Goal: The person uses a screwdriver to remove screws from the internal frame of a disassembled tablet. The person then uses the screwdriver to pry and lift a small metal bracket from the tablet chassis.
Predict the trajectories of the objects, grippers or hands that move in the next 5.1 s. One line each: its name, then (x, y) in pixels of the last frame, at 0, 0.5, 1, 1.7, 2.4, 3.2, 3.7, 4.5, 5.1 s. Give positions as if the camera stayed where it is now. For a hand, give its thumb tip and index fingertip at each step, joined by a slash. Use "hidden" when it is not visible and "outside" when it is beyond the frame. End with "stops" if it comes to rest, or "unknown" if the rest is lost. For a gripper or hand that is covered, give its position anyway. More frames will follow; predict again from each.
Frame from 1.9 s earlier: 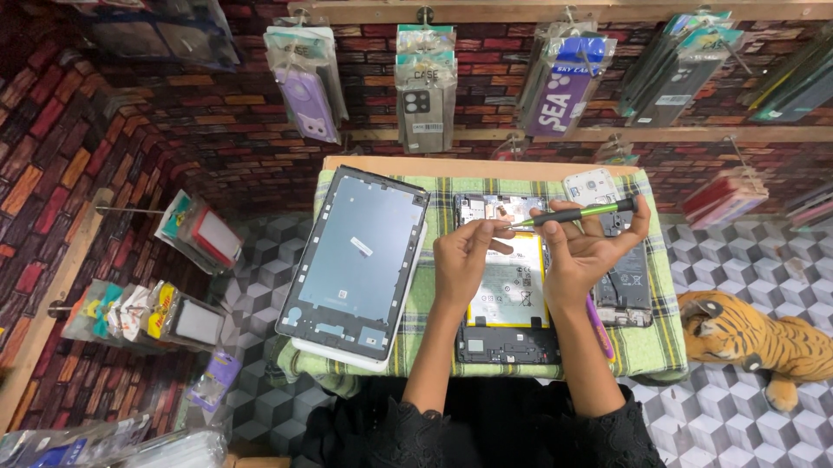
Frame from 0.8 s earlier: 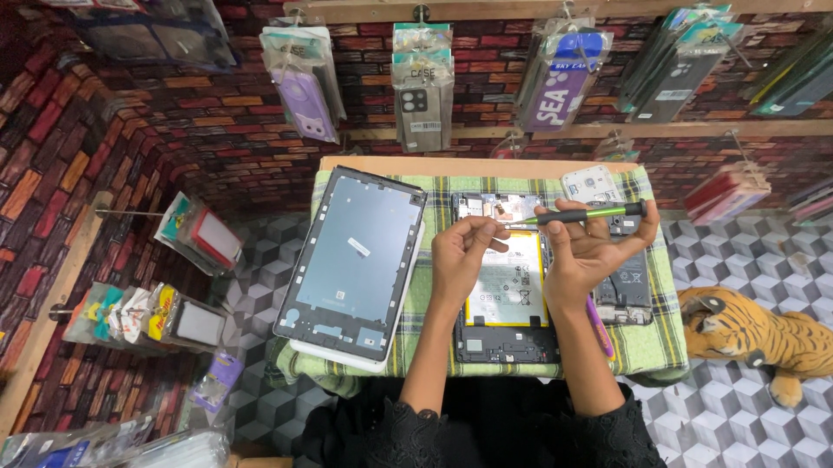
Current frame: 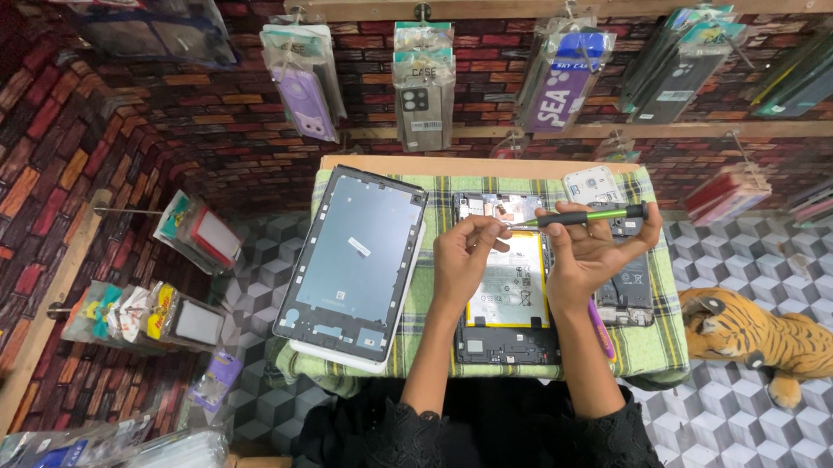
green and black precision screwdriver: (578, 217) (576, 220) (562, 214) (523, 207) (510, 196) (511, 202) stops
left hand: (497, 224)/(504, 226) (497, 224)/(503, 221) (456, 242)/(465, 219) (468, 243)/(470, 218) (472, 250)/(473, 219) (471, 247)/(470, 219) stops
right hand: (556, 220)/(642, 208) (552, 224)/(642, 211) (541, 221)/(619, 203) (511, 216)/(556, 185) (504, 204)/(535, 162) (502, 213)/(536, 181) (513, 210)/(544, 182) stops

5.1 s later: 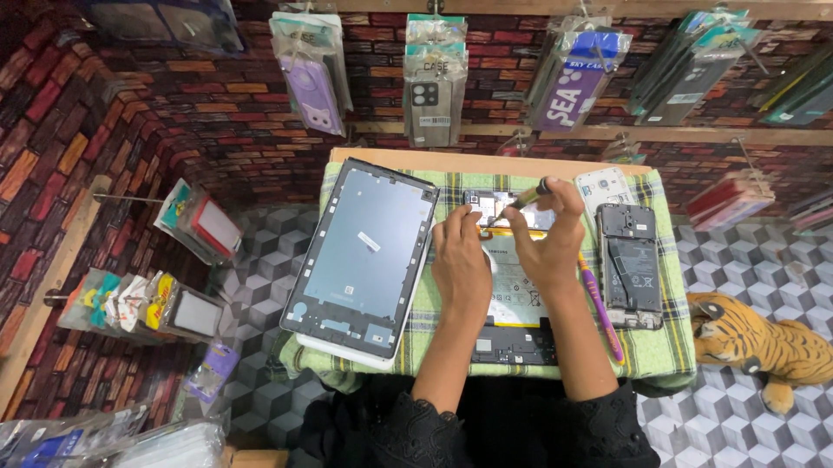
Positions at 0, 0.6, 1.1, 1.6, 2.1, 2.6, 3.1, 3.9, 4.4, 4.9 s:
green and black precision screwdriver: (518, 203) (540, 193) (433, 266) (432, 271) (552, 208) (574, 194) (571, 196) (565, 206) (531, 176) (531, 177)
left hand: (473, 241)/(475, 214) (475, 238)/(478, 213) (488, 239)/(482, 214) (499, 238)/(487, 216) (486, 233)/(488, 211) (500, 226)/(501, 208) (503, 226)/(501, 218) (503, 228)/(496, 213) (473, 226)/(471, 216) (478, 229)/(476, 218)
right hand: (513, 208)/(553, 180) (522, 202)/(584, 163) (433, 268)/(466, 236) (422, 281)/(439, 254) (524, 223)/(606, 189) (557, 201)/(636, 167) (551, 204)/(632, 168) (545, 213)/(623, 187) (518, 189)/(571, 145) (520, 184)/(568, 149)

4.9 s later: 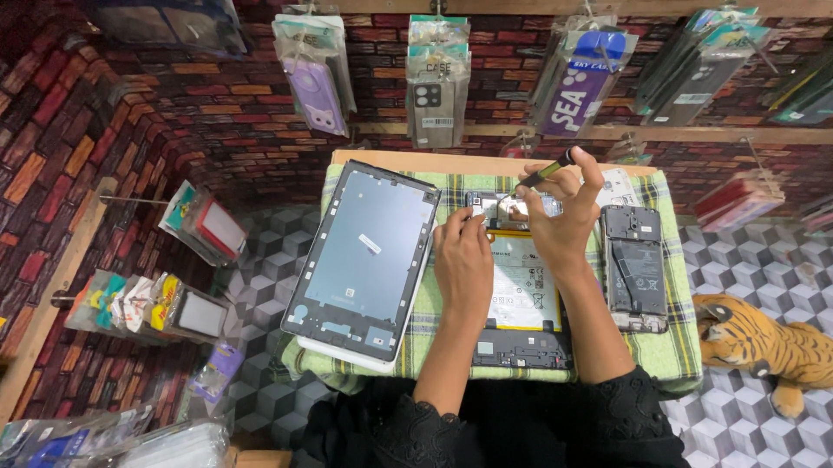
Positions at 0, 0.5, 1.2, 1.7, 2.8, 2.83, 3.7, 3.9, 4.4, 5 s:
green and black precision screwdriver: (535, 178) (524, 180) (526, 178) (517, 176) (525, 179) (523, 181) (529, 181) (525, 183) (529, 178) (441, 242)
right hand: (524, 184)/(573, 149) (527, 185)/(559, 149) (518, 177)/(565, 143) (511, 181)/(542, 147) (517, 190)/(557, 152) (516, 188)/(557, 153) (527, 191)/(561, 165) (511, 181)/(559, 155) (513, 189)/(568, 150) (435, 257)/(468, 217)

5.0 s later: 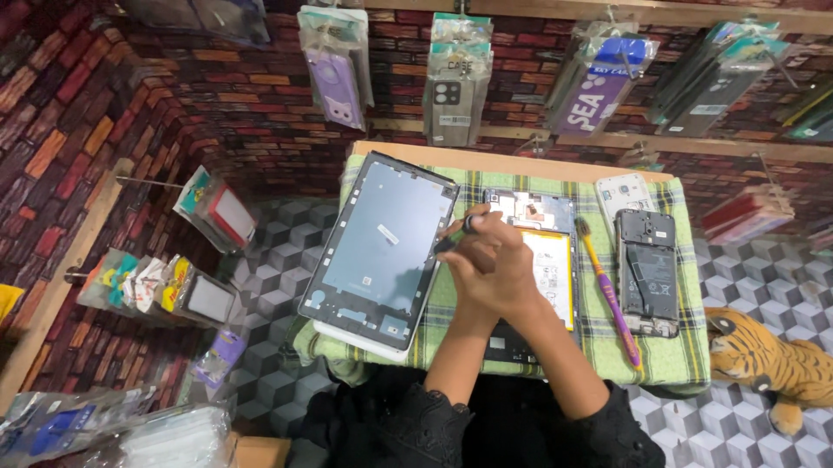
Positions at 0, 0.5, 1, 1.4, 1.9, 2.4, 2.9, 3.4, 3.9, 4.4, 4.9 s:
green and black precision screwdriver: (450, 239) (444, 256) (515, 219) (570, 199) (569, 202) (571, 203) (566, 209) (544, 190) (525, 188) (514, 188) (523, 185)
left hand: (504, 233)/(502, 215) (506, 229)/(501, 213) (497, 235)/(500, 217) (504, 227)/(500, 211) (504, 224)/(503, 217) (507, 225)/(505, 218) (506, 226)/(504, 219) (489, 231)/(476, 211) (496, 232)/(481, 212) stops
right hand: (443, 255)/(479, 216) (432, 269)/(462, 246) (500, 233)/(564, 203) (555, 207)/(633, 177) (551, 209)/(631, 178) (551, 212)/(629, 187) (545, 216)/(620, 191) (528, 202)/(590, 163) (513, 198)/(561, 159) (508, 194)/(543, 160) (518, 187)/(553, 155)

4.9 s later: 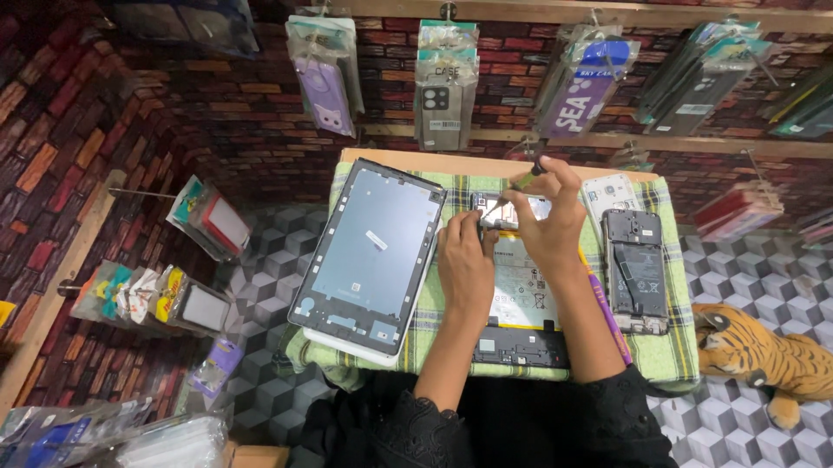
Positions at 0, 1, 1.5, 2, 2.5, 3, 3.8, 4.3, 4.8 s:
green and black precision screwdriver: (514, 187) (506, 193) (507, 192) (507, 194) (507, 196) (520, 189) (424, 287) (419, 304) (428, 300)
right hand: (510, 189)/(543, 157) (497, 195)/(536, 163) (500, 199)/(536, 162) (502, 202)/(540, 165) (509, 204)/(542, 175) (504, 199)/(557, 158) (413, 299)/(444, 262) (406, 329)/(423, 280) (426, 309)/(462, 265)

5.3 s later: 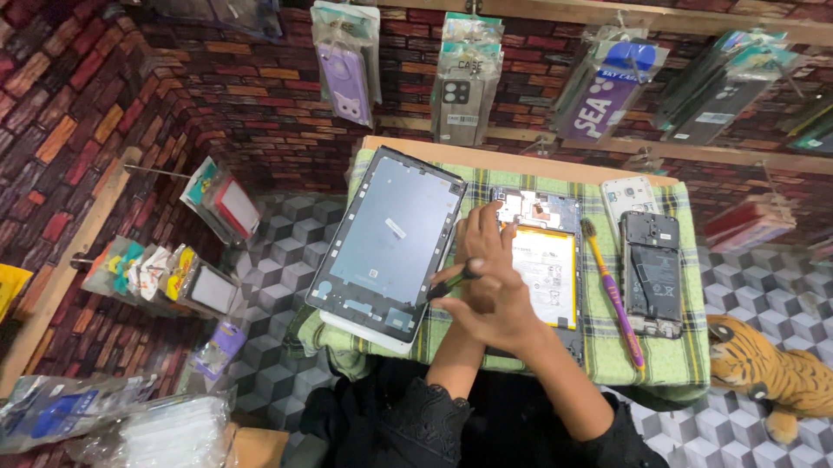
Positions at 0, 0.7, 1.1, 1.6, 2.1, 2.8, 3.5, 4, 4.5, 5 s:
green and black precision screwdriver: (444, 286) (442, 289) (572, 221) (581, 205) (577, 206) (578, 210) (574, 214) (552, 200) (524, 199) (522, 201)
left hand: (508, 226)/(496, 204) (512, 228)/(497, 206) (510, 223)/(506, 212) (510, 228)/(500, 209) (512, 228)/(506, 220) (510, 229)/(506, 223) (510, 229)/(505, 221) (500, 233)/(481, 209) stops
right hand: (437, 300)/(471, 260) (439, 302)/(471, 269) (551, 232)/(637, 197) (568, 209)/(646, 189) (562, 213)/(640, 187) (562, 215)/(642, 196) (558, 220)/(634, 203) (536, 210)/(603, 175) (515, 205)/(563, 172) (513, 209)/(559, 177)

